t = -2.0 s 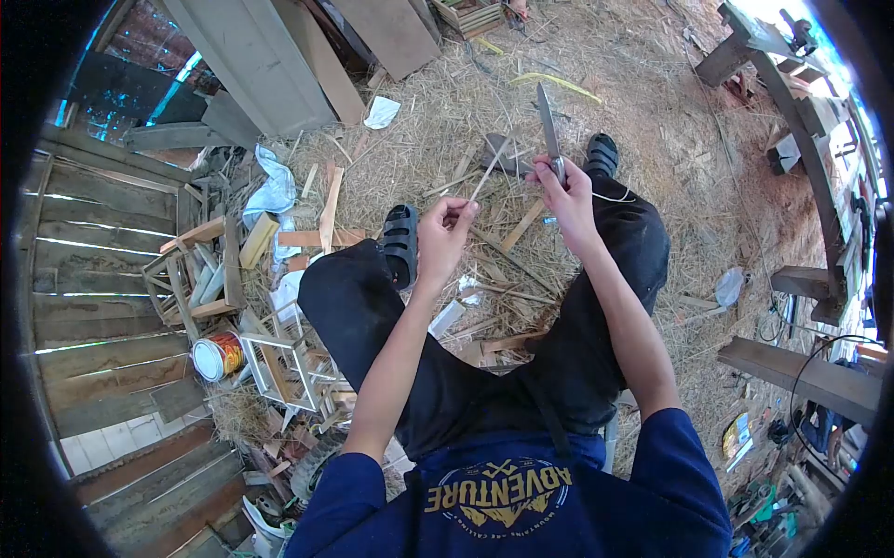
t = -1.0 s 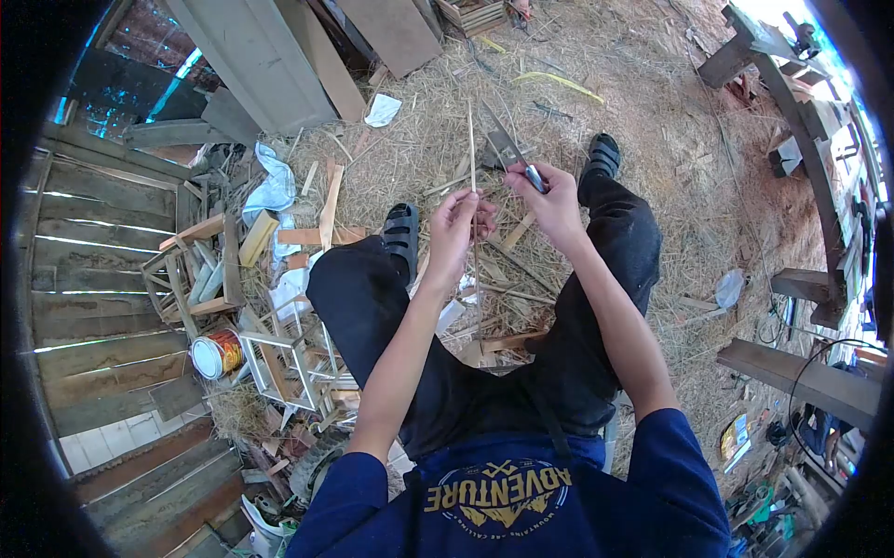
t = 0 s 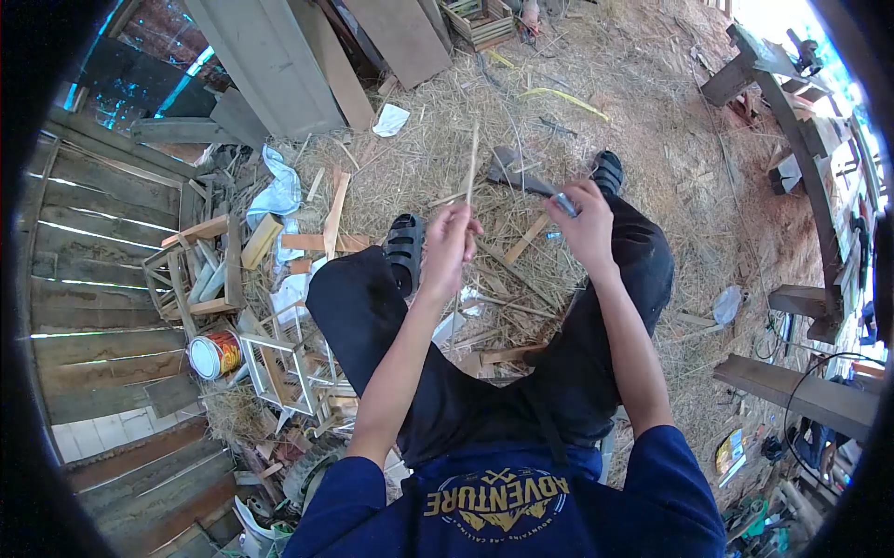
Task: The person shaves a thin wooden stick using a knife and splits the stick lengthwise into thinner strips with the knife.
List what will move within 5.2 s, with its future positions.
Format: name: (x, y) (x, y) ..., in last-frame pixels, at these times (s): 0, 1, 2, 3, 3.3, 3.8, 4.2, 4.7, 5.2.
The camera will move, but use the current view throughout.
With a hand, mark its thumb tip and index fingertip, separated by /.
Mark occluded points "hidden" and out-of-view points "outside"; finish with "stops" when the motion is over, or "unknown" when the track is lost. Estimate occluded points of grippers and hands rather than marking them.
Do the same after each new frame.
knife with dark handle: (545, 188) (520, 196) (574, 162) (486, 213) (483, 219) (524, 186) (541, 193) (510, 192) (505, 205)
thin wooden stick: (467, 216) (496, 216) (504, 202) (508, 164) (506, 166) (497, 177) (500, 197) (477, 183) (517, 215)
left hand: (465, 210)/(473, 209) (496, 217)/(498, 211) (496, 223)/(503, 214) (486, 216)/(490, 218) (482, 224)/(485, 224) (474, 231)/(476, 227) (474, 245)/(481, 248) (475, 207)/(486, 208) (510, 227)/(519, 231)
right hand: (550, 203)/(561, 195) (518, 211)/(531, 170) (565, 176)/(581, 156) (502, 225)/(513, 211) (499, 235)/(502, 215) (535, 203)/(544, 190) (551, 209)/(562, 196) (521, 209)/(532, 195) (521, 222)/(532, 207)

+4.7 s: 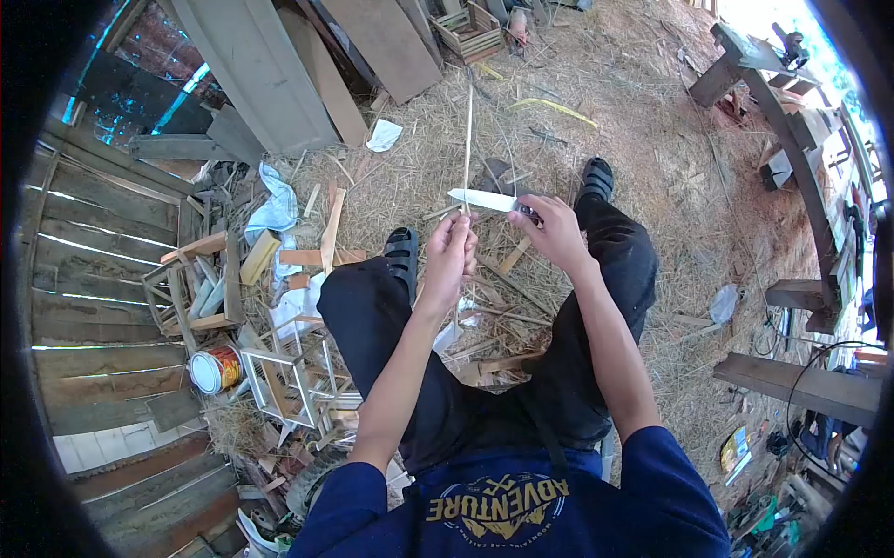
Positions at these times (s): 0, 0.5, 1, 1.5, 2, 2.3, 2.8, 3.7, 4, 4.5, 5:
knife with dark handle: (499, 202) (494, 216) (554, 172) (505, 187) (504, 203) (479, 214) (505, 212) (490, 207) (503, 204) (495, 215) (504, 209)
thin wooden stick: (467, 195) (506, 224) (482, 239) (459, 256) (458, 273) (470, 285) (464, 304) (462, 298) (460, 298) (464, 300) (463, 306)
left hand: (465, 219)/(476, 219) (500, 237)/(509, 240) (477, 255)/(491, 253) (454, 230)/(478, 227) (465, 208)/(479, 206) (489, 226)/(496, 234) (488, 248)/(499, 258) (479, 240)/(489, 248) (487, 239)/(496, 249) (484, 242)/(494, 252) (486, 248)/(495, 257)
right hand: (510, 218)/(520, 205) (510, 231)/(521, 216) (563, 193)/(571, 186) (516, 199)/(527, 188) (508, 213)/(520, 207) (497, 229)/(504, 212) (519, 227)/(531, 208) (501, 218)/(510, 215) (521, 216)/(532, 202) (508, 222)/(514, 230) (523, 211)/(525, 240)

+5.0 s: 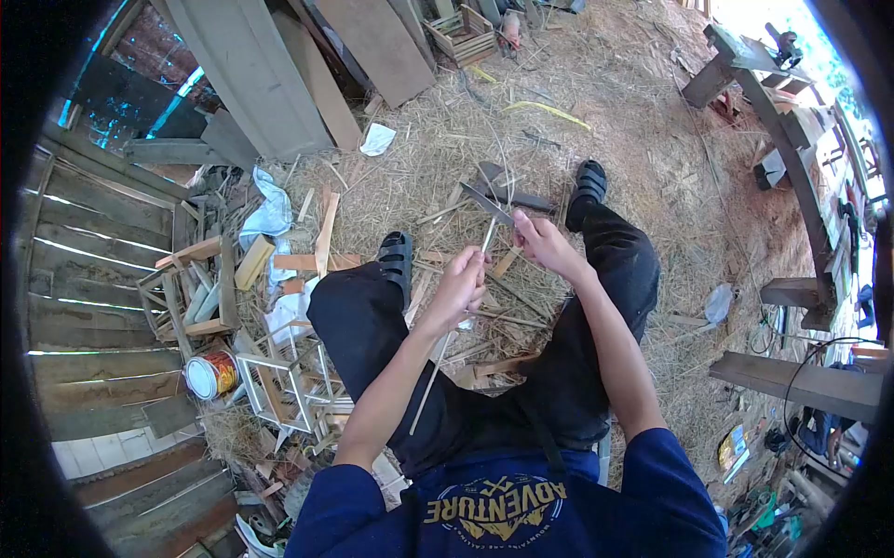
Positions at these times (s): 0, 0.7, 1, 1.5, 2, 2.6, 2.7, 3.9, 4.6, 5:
knife with dark handle: (497, 212) (496, 215) (476, 238) (495, 213) (502, 194) (496, 189) (501, 189) (525, 176) (530, 194) (509, 210)
left hand: (480, 252)/(489, 261) (481, 256)/(491, 265) (473, 253)/(483, 265) (478, 248)/(487, 253) (474, 241)/(482, 235) (486, 244)/(496, 238) (487, 243)/(499, 238) (494, 242)/(507, 239) (488, 264)/(504, 269) (497, 267)/(507, 273)
right hand: (517, 214)/(519, 243) (513, 218)/(516, 246) (495, 247)/(506, 245) (499, 219)/(503, 234) (503, 206)/(511, 195) (509, 211)/(512, 197) (513, 209)/(516, 196) (514, 201)/(513, 205) (526, 219)/(528, 221) (526, 230)/(533, 228)

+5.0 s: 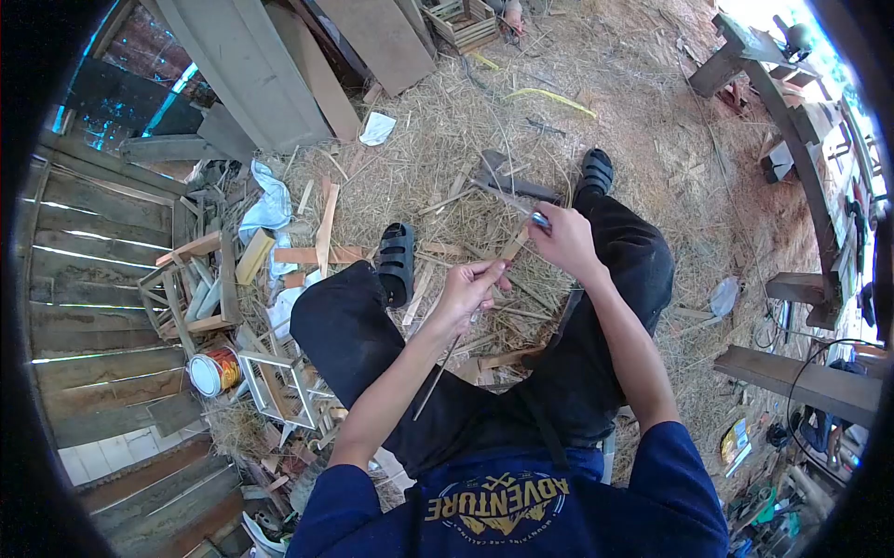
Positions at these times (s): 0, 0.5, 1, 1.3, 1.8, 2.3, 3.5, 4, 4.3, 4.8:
knife with dark handle: (514, 204) (532, 170) (525, 171) (519, 188) (506, 180) (506, 194) (473, 234) (478, 238) (504, 209) (520, 188)
thin wooden stick: (469, 312) (483, 305) (475, 292) (475, 284) (477, 279) (490, 235) (503, 167) (502, 178) (500, 190) (499, 213)
left hand: (501, 264)/(512, 269) (501, 243)/(514, 255) (464, 217)/(476, 221) (470, 216)/(485, 221) (492, 231)/(502, 242) (490, 240)/(499, 247) (481, 235)/(484, 243) (481, 242)/(485, 253) (489, 245)/(491, 259) (481, 257)/(487, 273)
right hand: (532, 224)/(540, 222) (529, 201)/(527, 204) (513, 205)/(515, 211) (524, 198)/(528, 192) (503, 208)/(506, 215) (492, 228)/(493, 233) (490, 246)/(500, 235) (492, 250)/(508, 234) (516, 219)/(531, 216) (533, 204)/(547, 205)

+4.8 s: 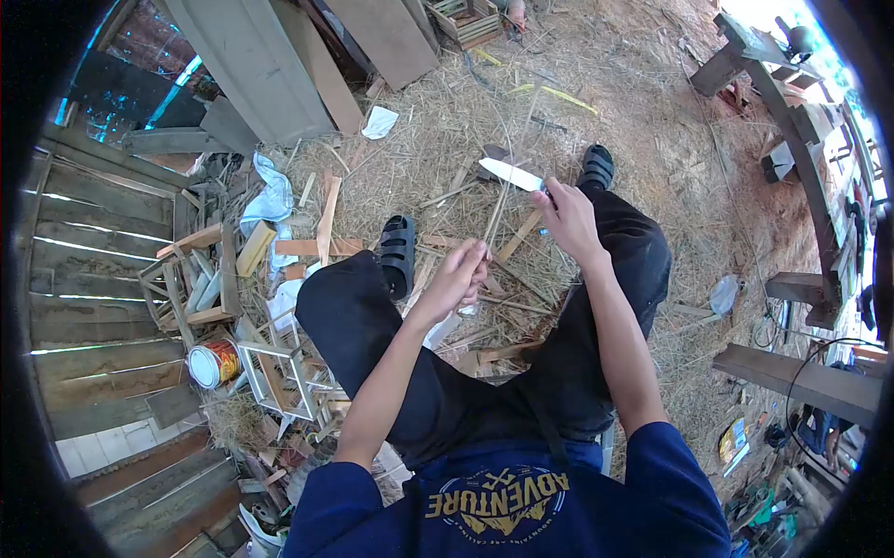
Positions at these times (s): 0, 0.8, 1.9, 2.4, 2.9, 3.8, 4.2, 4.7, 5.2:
knife with dark handle: (521, 179) (486, 188) (536, 160) (528, 165) (660, 140) (463, 208) (495, 183) (562, 139) (474, 220)
thin wooden stick: (500, 202) (495, 201) (470, 251) (468, 254) (477, 263) (467, 230) (488, 223) (518, 208) (501, 175)
left hand: (482, 245)/(487, 262) (489, 217)/(501, 216) (467, 259)/(475, 260) (482, 234)/(494, 239) (483, 256)/(495, 260) (468, 216)/(474, 206) (488, 224)/(495, 202) (499, 232)/(506, 215) (480, 220)/(488, 202)
right hand: (534, 194)/(548, 195) (501, 207)/(513, 191) (544, 181)/(558, 177) (536, 187)/(547, 188) (641, 155)/(640, 165) (483, 224)/(491, 213) (509, 205)/(516, 200) (547, 165)/(543, 169) (492, 233)/(503, 223)

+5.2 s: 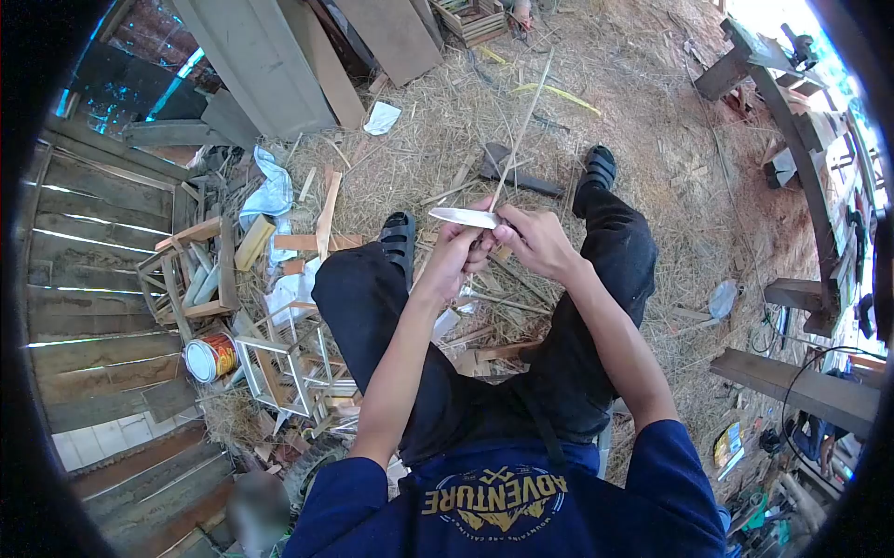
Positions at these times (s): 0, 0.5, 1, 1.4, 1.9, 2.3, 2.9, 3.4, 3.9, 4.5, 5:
knife with dark handle: (476, 219) (481, 246) (498, 227) (554, 168) (512, 189) (488, 226) (535, 156) (550, 155) (535, 205) (519, 181) (495, 202)
thin wooden stick: (504, 174) (523, 181) (504, 178) (492, 226) (460, 246) (492, 239) (464, 259) (443, 244) (425, 239) (421, 112) (412, 123)
left hand: (482, 220)/(490, 201) (485, 236)/(499, 219) (468, 244)/(481, 224) (463, 264)/(478, 256) (464, 228)/(480, 219) (492, 234)/(502, 242) (468, 255)/(481, 244) (483, 224)/(487, 209) (454, 241)/(473, 227) (447, 212)/(436, 189) (470, 210)/(473, 203)
right hand: (494, 232)/(505, 223) (500, 258)/(518, 240) (512, 239)/(533, 223) (566, 187)/(582, 190) (521, 208)/(536, 208) (510, 238)/(524, 227) (538, 177)/(548, 188) (547, 187)/(568, 162) (542, 227)/(551, 217) (505, 213)/(509, 218) (485, 234)/(486, 240)

